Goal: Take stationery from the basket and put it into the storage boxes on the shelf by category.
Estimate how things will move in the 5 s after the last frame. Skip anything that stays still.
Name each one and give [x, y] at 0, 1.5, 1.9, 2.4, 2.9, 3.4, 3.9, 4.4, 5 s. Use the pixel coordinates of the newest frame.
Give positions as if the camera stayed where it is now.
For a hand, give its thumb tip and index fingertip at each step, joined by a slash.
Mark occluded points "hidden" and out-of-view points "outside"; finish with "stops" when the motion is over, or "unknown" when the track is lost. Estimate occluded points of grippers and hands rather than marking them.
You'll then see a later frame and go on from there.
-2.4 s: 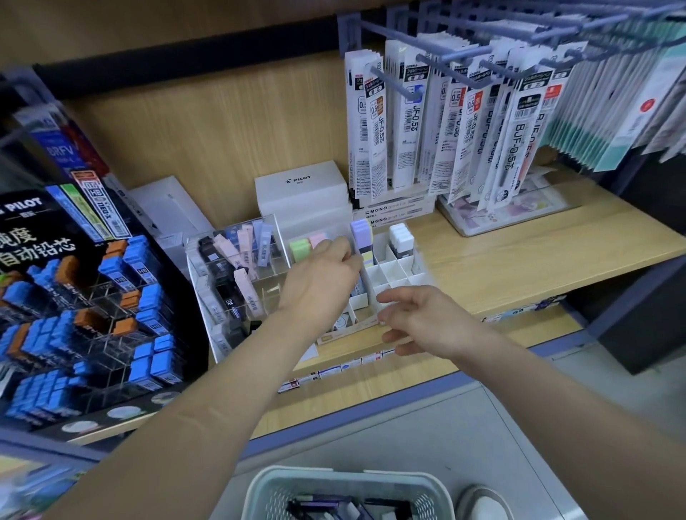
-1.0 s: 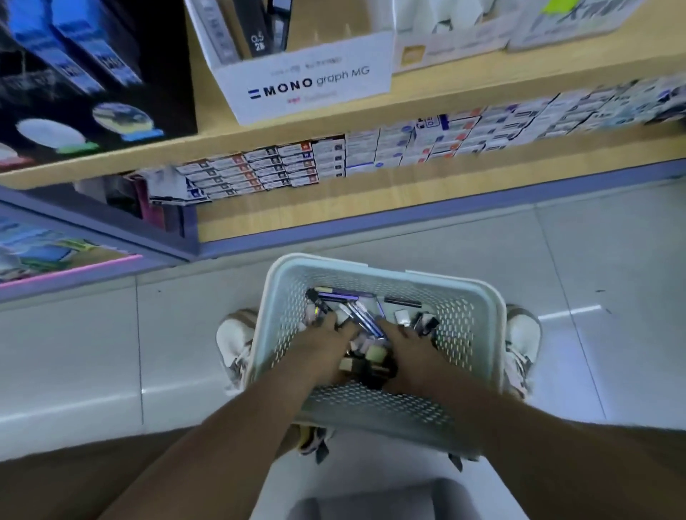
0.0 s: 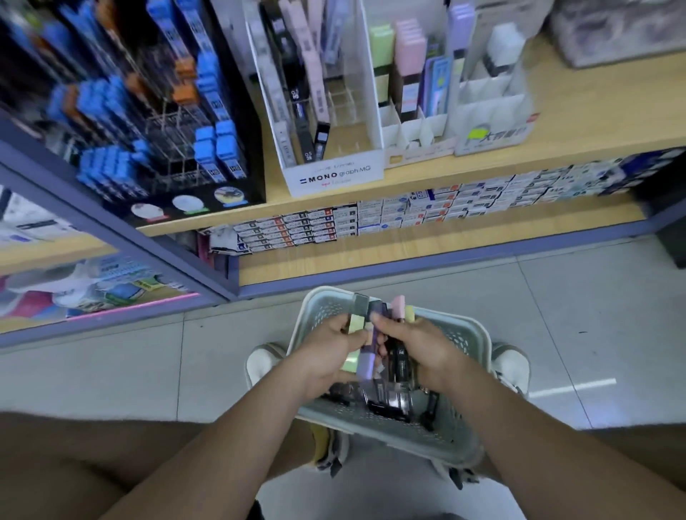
green-capped lead case: [354, 338] [408, 28] outside [385, 64] [388, 57] [391, 49] stops
purple-capped lead case: [369, 348] [494, 118] [548, 41] [533, 48] [494, 72] [475, 17] outside [474, 14] [477, 17]
pink-capped lead case: [399, 322] [501, 23] outside outside [543, 6] [547, 11] outside outside outside
green-capped lead case: [411, 322] [527, 29] outside outside [559, 11] [532, 65] [587, 52] [621, 48] [624, 57]
slim black lead case: hidden hidden hidden hidden hidden [494, 80] [547, 59] [584, 56] [587, 67]
slim black lead case: [398, 359] hidden hidden hidden hidden [503, 87] [558, 70] [591, 72] [595, 79]
left hand: [370, 330]/[373, 319] [385, 2]/outside outside [394, 37]/[381, 31] outside [454, 17]/outside outside outside outside
right hand: [363, 320]/[373, 341] [440, 68]/[436, 68] outside outside outside/[471, 16] outside/[495, 4] outside outside outside/[570, 10]

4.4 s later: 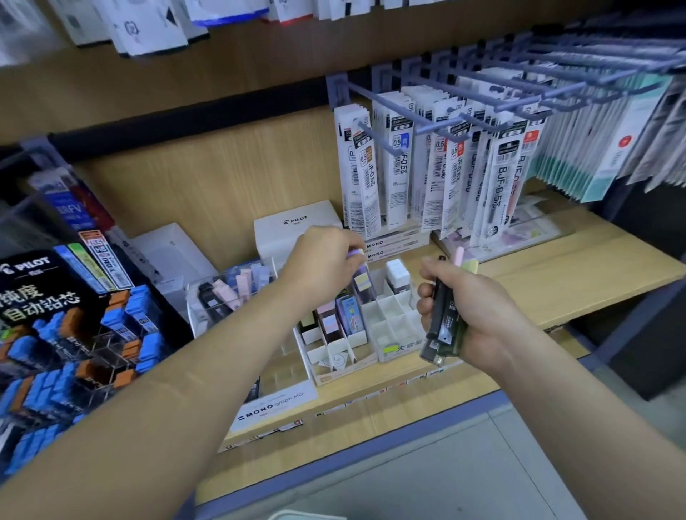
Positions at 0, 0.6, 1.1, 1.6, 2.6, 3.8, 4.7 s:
purple-capped lead case: [360, 273] [363, 276] [368, 297] [362, 282] stops
pink-capped lead case: [457, 268] [455, 274] [447, 271] [452, 271] [380, 305] [316, 371] [305, 371]
green-capped lead case: [461, 306] [466, 310] [459, 311] [464, 279] [402, 330] [334, 375] [322, 377]
slim grey lead case: hidden [440, 320] [435, 321] [423, 311] [349, 336] [231, 369] [218, 383]
slim black lead case: [438, 311] [444, 317] [439, 316] [427, 307] [371, 305] [310, 369] [291, 374]
slim black lead case: [447, 322] [453, 325] [450, 326] [434, 337] [399, 360] [333, 401] [322, 401]
left hand: [360, 252]/[359, 254] [365, 247]/[370, 246] [369, 276]/[371, 261] [444, 315]/[421, 303] [354, 330]/[344, 304] [242, 368]/[250, 359] [227, 377]/[228, 371]
right hand: [416, 259]/[422, 271] [414, 271]/[420, 278] [416, 254]/[412, 278] [419, 253]/[417, 277] [338, 314]/[345, 311] [270, 352]/[292, 353] [264, 362]/[274, 366]

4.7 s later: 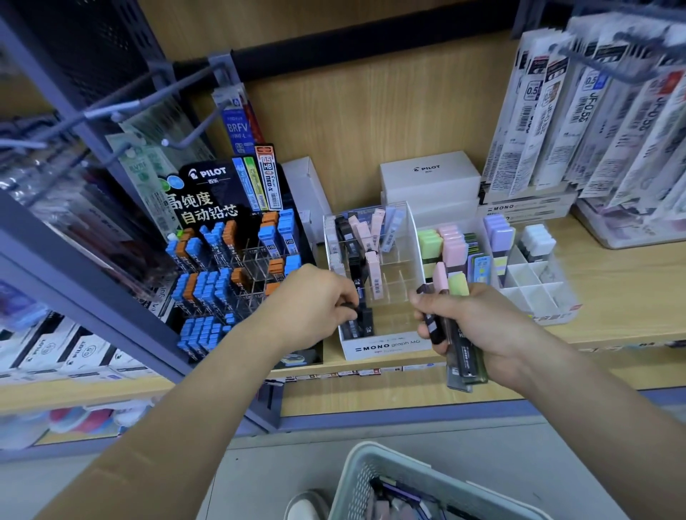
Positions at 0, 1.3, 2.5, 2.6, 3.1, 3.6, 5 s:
pink-capped lead case: [448, 316] [485, 293] [497, 298] [493, 298] [500, 336] [482, 354] [499, 304]
green-capped lead case: [467, 326] [504, 301] [517, 310] [513, 310] [524, 328] [504, 335] [518, 307]
slim grey lead case: [348, 312] [373, 318] hidden hidden hidden hidden hidden
slim black lead case: [432, 316] [452, 287] [444, 279] [442, 274] [413, 307] [416, 309] [420, 314]
slim black lead case: [465, 350] [496, 324] [508, 330] [505, 330] [515, 303] [489, 322] [427, 281]
left hand: [359, 308]/[357, 303] [402, 292]/[402, 287] [441, 258]/[437, 272] [435, 271]/[429, 267] [418, 295]/[422, 286] [423, 298]/[415, 283] [432, 278]/[446, 251]
right hand: [406, 300]/[414, 306] [444, 268]/[451, 272] [459, 274]/[466, 275] [455, 274]/[464, 274] [500, 239]/[493, 273] [468, 252]/[472, 288] [467, 238]/[456, 263]

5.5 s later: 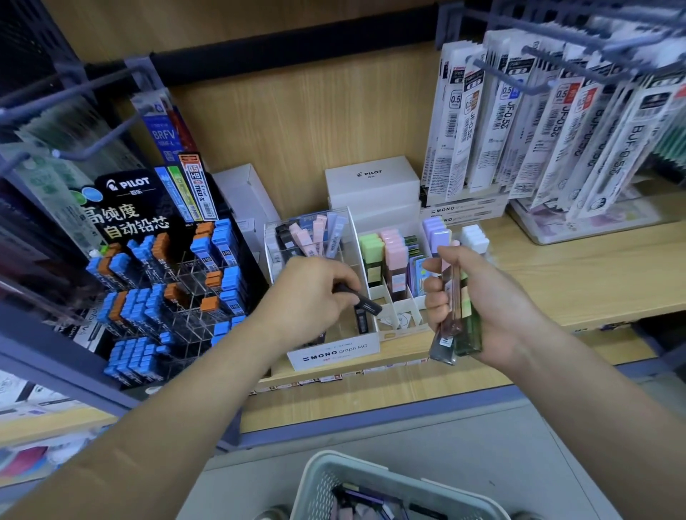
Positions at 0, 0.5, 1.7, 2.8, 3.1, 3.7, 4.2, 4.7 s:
pink-capped lead case: [448, 306] [440, 306] [432, 291] [401, 259] [406, 269] stops
green-capped lead case: [467, 307] [453, 322] [459, 326] [523, 298] [512, 300] [413, 229] [373, 255] [374, 266]
slim black lead case: [358, 299] [363, 313] stops
white-capped lead case: hidden hidden hidden [496, 298] [485, 287] [492, 321] [477, 283] [475, 288]
left hand: [357, 294]/[361, 290] [364, 317]/[368, 299] [404, 273]/[421, 243] [406, 268]/[397, 263] [406, 255]/[403, 241] [384, 202]/[388, 199] [375, 234]/[379, 227] [374, 248]/[372, 246]
right hand: [428, 253]/[423, 267] [420, 267]/[406, 281] [417, 250]/[401, 285] [485, 250]/[467, 254] [511, 216]/[446, 269] [445, 267]/[438, 273] [466, 267]/[447, 259] [459, 272]/[447, 261]

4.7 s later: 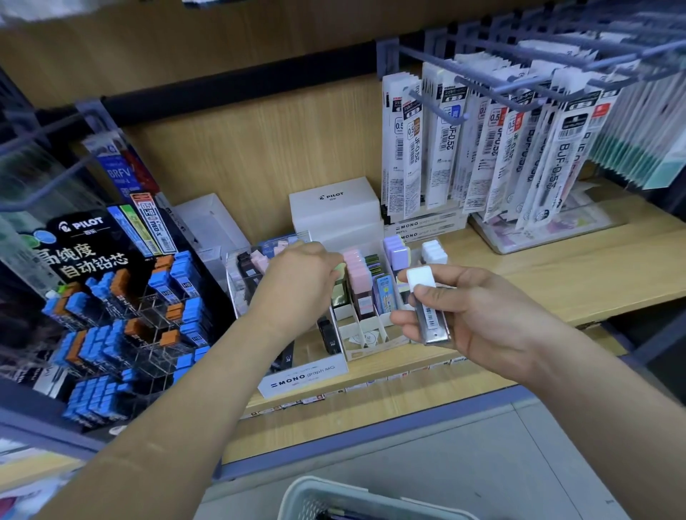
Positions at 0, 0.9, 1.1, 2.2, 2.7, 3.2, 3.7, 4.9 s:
white-capped lead case: [428, 305] [429, 294] [423, 250] [451, 294] stops
left hand: [334, 270]/[333, 268] [418, 281]/[417, 280] [410, 235]/[407, 226] [428, 305]/[430, 316] outside outside outside [347, 515]/[343, 504]
right hand: [408, 292]/[396, 281] [425, 248]/[397, 307] [478, 280]/[463, 294] [493, 311]/[474, 312] outside outside outside [339, 503]/[324, 495]

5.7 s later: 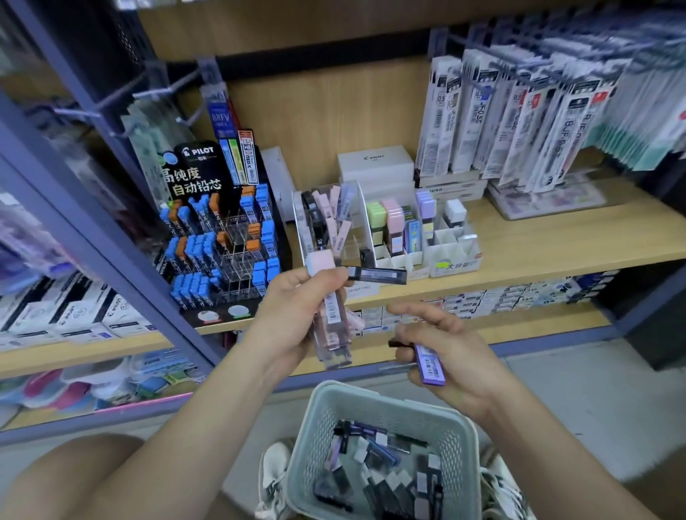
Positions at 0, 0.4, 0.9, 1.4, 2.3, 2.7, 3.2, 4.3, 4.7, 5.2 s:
slim dark lead case: [376, 276] [390, 286] [380, 295] [379, 270] [348, 204] [362, 231] [360, 224] stops
white-capped lead case: [325, 338] [352, 352] [343, 333] [334, 316] hidden hidden [342, 201] [461, 208] [464, 218] [464, 218]
bunch of pink, white and purple lead cases: [331, 309] [360, 329] [362, 346] [375, 330] [430, 271] [443, 259] [424, 257] [537, 241] [530, 238] [529, 234]
left hand: [351, 276]/[348, 288] [364, 285]/[364, 294] [359, 295]/[362, 302] [356, 269]/[363, 274] [345, 192]/[345, 198] [359, 205]/[350, 216] [350, 201]/[354, 186] [464, 193]/[470, 191] [459, 221]/[468, 218] [463, 222]/[456, 223]
right hand: [390, 333]/[382, 312] [380, 302]/[347, 342] [345, 336]/[339, 328] [359, 319]/[347, 312] [404, 270]/[399, 253] [415, 258]/[404, 242] [397, 256]/[392, 242] [514, 238]/[518, 235] [508, 232]/[518, 230] [505, 228]/[509, 223]

